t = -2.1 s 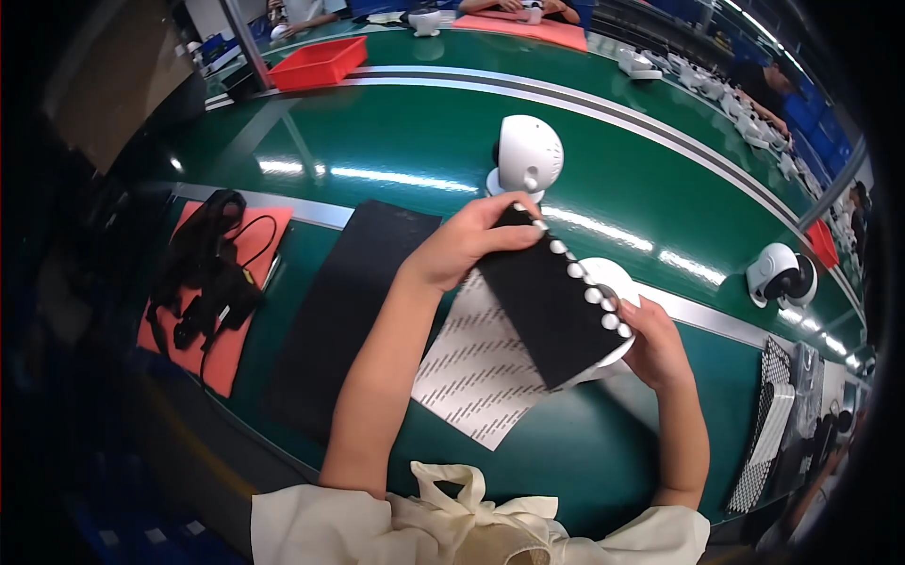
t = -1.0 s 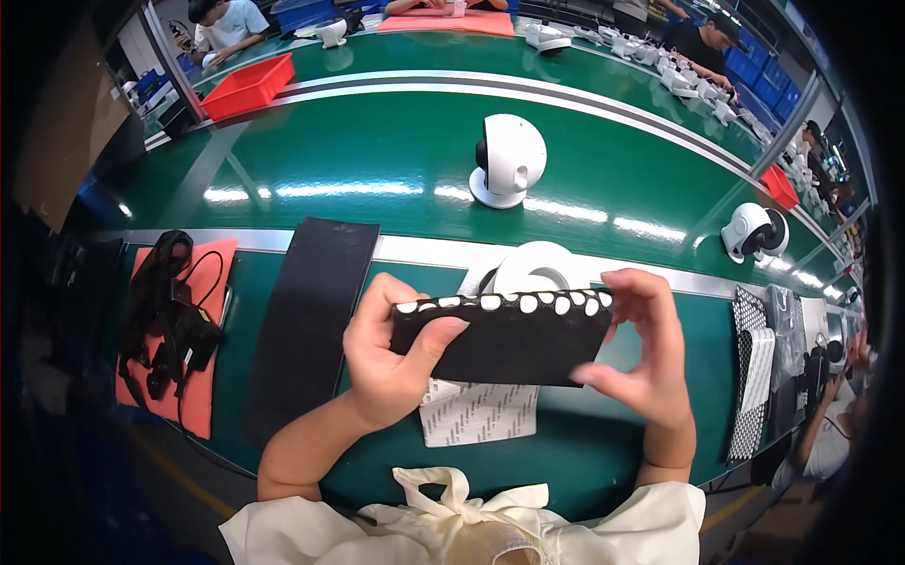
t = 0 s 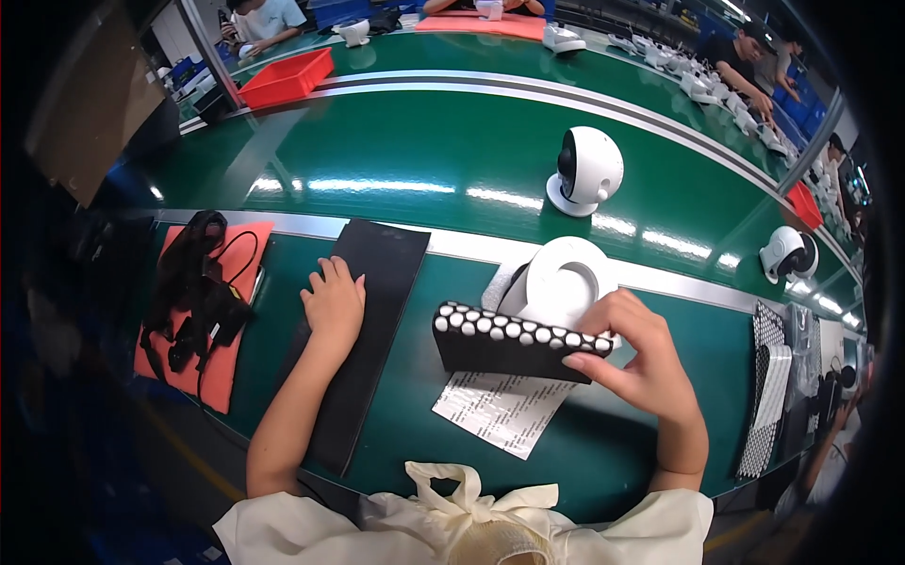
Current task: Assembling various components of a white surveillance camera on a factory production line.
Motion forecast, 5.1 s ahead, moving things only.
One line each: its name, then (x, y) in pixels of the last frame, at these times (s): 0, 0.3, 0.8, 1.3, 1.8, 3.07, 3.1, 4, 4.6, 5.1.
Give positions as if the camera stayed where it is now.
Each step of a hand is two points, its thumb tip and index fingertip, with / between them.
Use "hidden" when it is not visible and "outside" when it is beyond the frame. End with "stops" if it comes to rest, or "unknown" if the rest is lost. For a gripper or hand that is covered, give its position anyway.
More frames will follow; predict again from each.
black adhesive pad sheet with white backing: (515, 362) (502, 368) (564, 377) (532, 408) (533, 396) (528, 385) (531, 386) (521, 406) (502, 395) (541, 392)
left hand: (358, 280)/(332, 261) (365, 291)/(336, 268) (489, 318)/(528, 289) (517, 422)/(519, 371) (540, 395)/(522, 376) (519, 394)/(514, 371) (514, 394)/(508, 372) (499, 393)/(493, 380) (493, 373)/(481, 361) (527, 405)/(500, 383)
right hand: (573, 357)/(589, 338) (558, 368)/(575, 352) (635, 332)/(632, 347) (559, 443)/(567, 363) (565, 387)/(568, 361) (572, 525)/(565, 506) (570, 523)/(563, 502) (548, 384)/(543, 365) (515, 380)/(501, 354) (577, 263)/(584, 215)

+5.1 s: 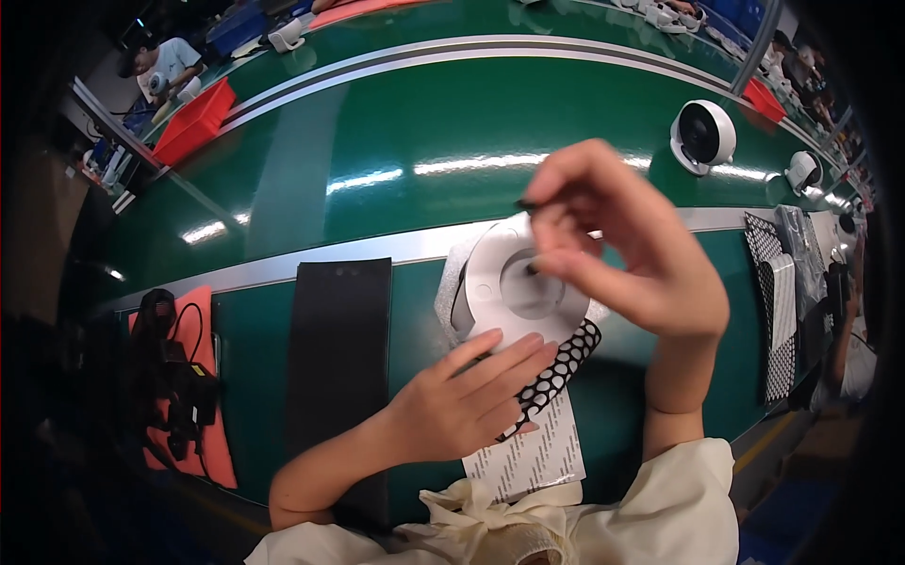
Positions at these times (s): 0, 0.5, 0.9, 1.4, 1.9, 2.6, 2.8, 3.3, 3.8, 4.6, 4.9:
white surveillance camera: (512, 285) (497, 294) (489, 299) (485, 304) (479, 307) (467, 302) (467, 300) (477, 295) (508, 290) (501, 294) (498, 292)
black adhesive pad sheet with white backing: (540, 404) (543, 399) (537, 399) (532, 399) (527, 400) (519, 406) (518, 407) (516, 409) (521, 398) (513, 397) (512, 397)
small round black rubber pad: (532, 268) (487, 285) (481, 291) (477, 294) (473, 298) (463, 299) (464, 297) (468, 293) (456, 295) stops
small round black rubber pad: (525, 205) (472, 236) (465, 242) (462, 260) (466, 274) (470, 272) (471, 271) (474, 270) (510, 245) (488, 243) (485, 243)
left hand: (528, 421)/(490, 408) (531, 407)/(488, 404) (527, 405)/(484, 401) (520, 401)/(482, 401) (515, 401)/(478, 403) (509, 399)/(476, 396) (508, 399)/(476, 396) (510, 400)/(479, 397) (509, 399)/(474, 403) (501, 397)/(466, 401) (500, 397)/(468, 398)
right hand: (545, 263)/(539, 195) (509, 278)/(487, 231) (498, 280)/(478, 236) (503, 289)/(475, 250) (495, 296)/(476, 262) (492, 300)/(479, 284) (495, 297)/(481, 281) (486, 287)/(483, 263) (521, 241)/(524, 233) (494, 231)/(500, 234) (492, 232)/(496, 230)

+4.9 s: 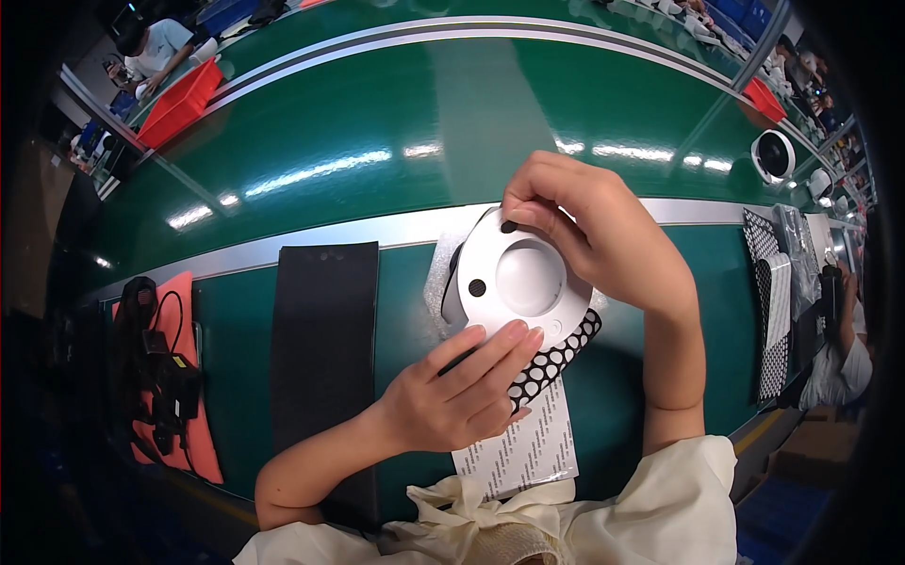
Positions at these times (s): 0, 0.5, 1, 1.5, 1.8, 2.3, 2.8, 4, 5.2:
white surveillance camera: (518, 282) (512, 282) (496, 280) (511, 277) (511, 287) (539, 306) (495, 291) (486, 275) (486, 275)
black adhesive pad sheet with white backing: (532, 401) (530, 400) (532, 402) (527, 397) (529, 401) (555, 410) (548, 409) (518, 396) (506, 386)
small round black rubber pad: (477, 288) (477, 288) (477, 288) (477, 288) (470, 296) (498, 327) (441, 305) (443, 294) (443, 294)
small round black rubber pad: (509, 226) (506, 227) (503, 227) (496, 223) (496, 235) (518, 255) (479, 241) (493, 232) (493, 232)
left hand: (519, 401)/(482, 403) (519, 399)/(480, 402) (515, 399)/(479, 400) (510, 394)/(470, 400) (504, 413)/(472, 409) (528, 415)/(488, 411) (513, 409)/(484, 403) (483, 372)/(482, 354) (464, 350)/(447, 342)
right hand: (519, 214)/(523, 212) (526, 224)/(532, 217) (536, 258)/(535, 238) (525, 216)/(502, 191) (494, 229)/(512, 246) (526, 246)/(521, 272) (485, 227)/(489, 246) (543, 364)/(569, 334) (537, 344)/(511, 334)

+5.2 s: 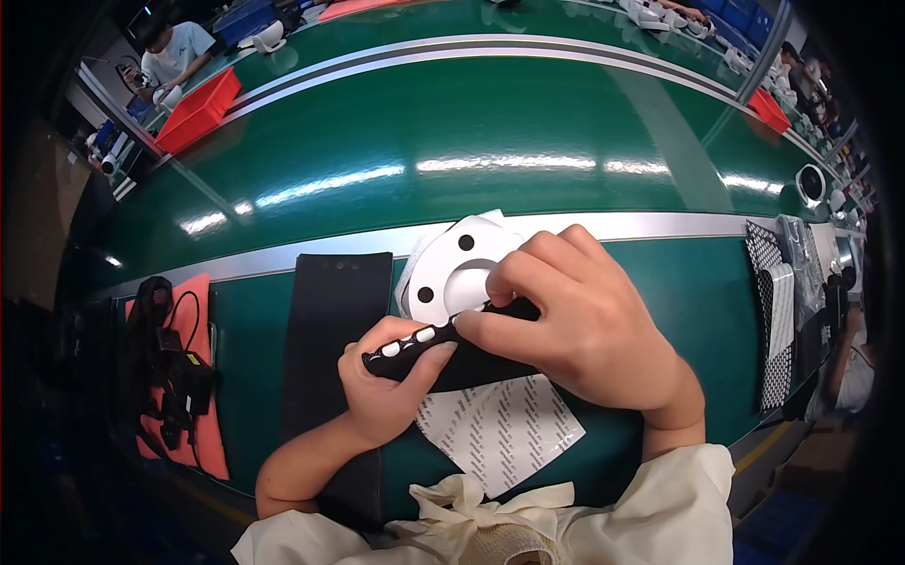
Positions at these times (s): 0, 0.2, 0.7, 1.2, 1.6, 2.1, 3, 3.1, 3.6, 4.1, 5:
white surveillance camera: (461, 280) (461, 280) (461, 280) (461, 280) (469, 285) (467, 287) (465, 287) (466, 288) (471, 286) (477, 286) (482, 285)
black adhesive pad sheet with white backing: (481, 379) (479, 381) (472, 395) (504, 408) (505, 405) (501, 408) (499, 401) (499, 399) (510, 388) stops
small round black rubber pad: hidden hidden hidden (511, 348) (496, 347) (493, 349) (491, 341) stops
small round black rubber pad: hidden hidden hidden (462, 303) (451, 297) (446, 303) (475, 297) (484, 276) (519, 234) (522, 291) (529, 301)
left hand: (448, 347)/(432, 340) (449, 348)/(433, 341) (456, 361)/(445, 344) (454, 420)/(448, 422) (455, 402)/(440, 408) (461, 402)/(441, 411) (460, 394)/(446, 399) (458, 395)/(445, 400) (469, 400)/(448, 409) (466, 396)/(450, 409) (466, 391)/(453, 402)
right hand: (505, 340)/(481, 330) (505, 345)/(493, 330) (503, 372)/(499, 366) (542, 344)/(480, 293) (518, 352)/(479, 299) (515, 346)/(463, 302) (530, 338)/(494, 305) (536, 320)/(503, 285) (558, 285)/(539, 234) (544, 287)/(535, 279) (555, 320)/(549, 304)

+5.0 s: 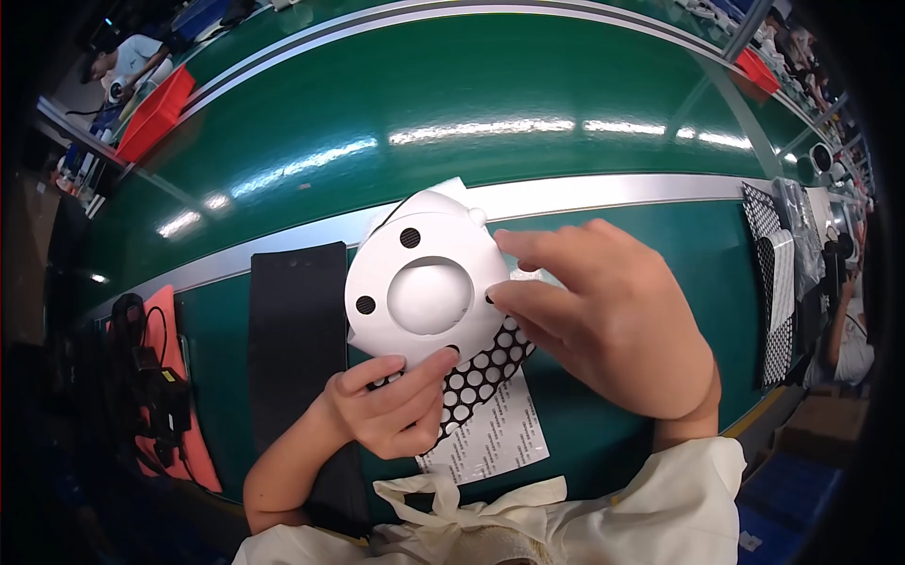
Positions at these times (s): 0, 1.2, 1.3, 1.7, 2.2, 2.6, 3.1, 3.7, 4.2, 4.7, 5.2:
white surveillance camera: (427, 285) (384, 315) (377, 316) (359, 317) (318, 375) (391, 336) (449, 41) (540, 30) (581, 58) (656, 54) (656, 54)
black adhesive pad sheet with white backing: (484, 393) (483, 393) (482, 391) (475, 409) (481, 412) (487, 414) (494, 397) (488, 391) (491, 389) stops
small round black rubber pad: (365, 305) (376, 302) (375, 304) (404, 286) hidden hidden hidden hidden hidden hidden hidden
small round black rubber pad: (410, 237) (426, 235) (425, 237) (452, 220) hidden hidden hidden hidden hidden hidden hidden
small round black rubber pad: (491, 297) hidden hidden (516, 283) hidden hidden hidden hidden hidden hidden hidden
left hand: (431, 397)/(417, 410) (450, 401)/(438, 404) (448, 400)/(436, 403) (464, 394)/(450, 396) (480, 374)/(470, 374) (490, 411)/(469, 404) (475, 389)/(469, 391) (458, 405)/(449, 383) (456, 397)/(452, 385) (453, 392)/(452, 379) (456, 392)/(450, 375)
right hand: (526, 317)/(514, 301) (492, 297)/(490, 299) (490, 299)/(489, 300) (517, 257)/(515, 269) (455, 285)/(440, 242) (549, 280)/(550, 248) (505, 100)/(493, 90) (505, 114)/(494, 98) (525, 119)/(519, 114) (497, 124)/(503, 123) (431, 178)/(437, 180)

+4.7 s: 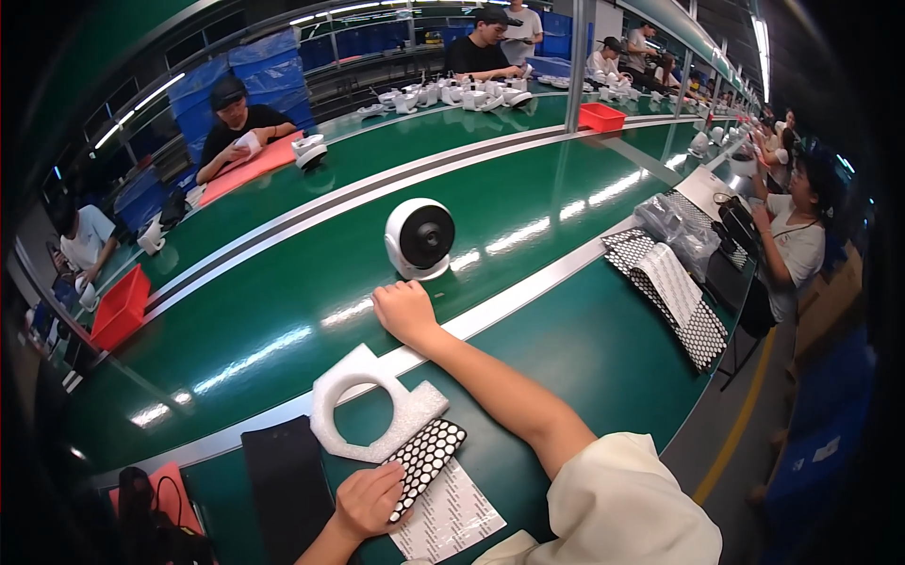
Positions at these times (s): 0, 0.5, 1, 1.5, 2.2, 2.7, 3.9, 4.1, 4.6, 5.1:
right hand: (383, 302)/(389, 299) (346, 359)/(353, 358) (349, 354)/(355, 354) (349, 351)/(357, 353) stops

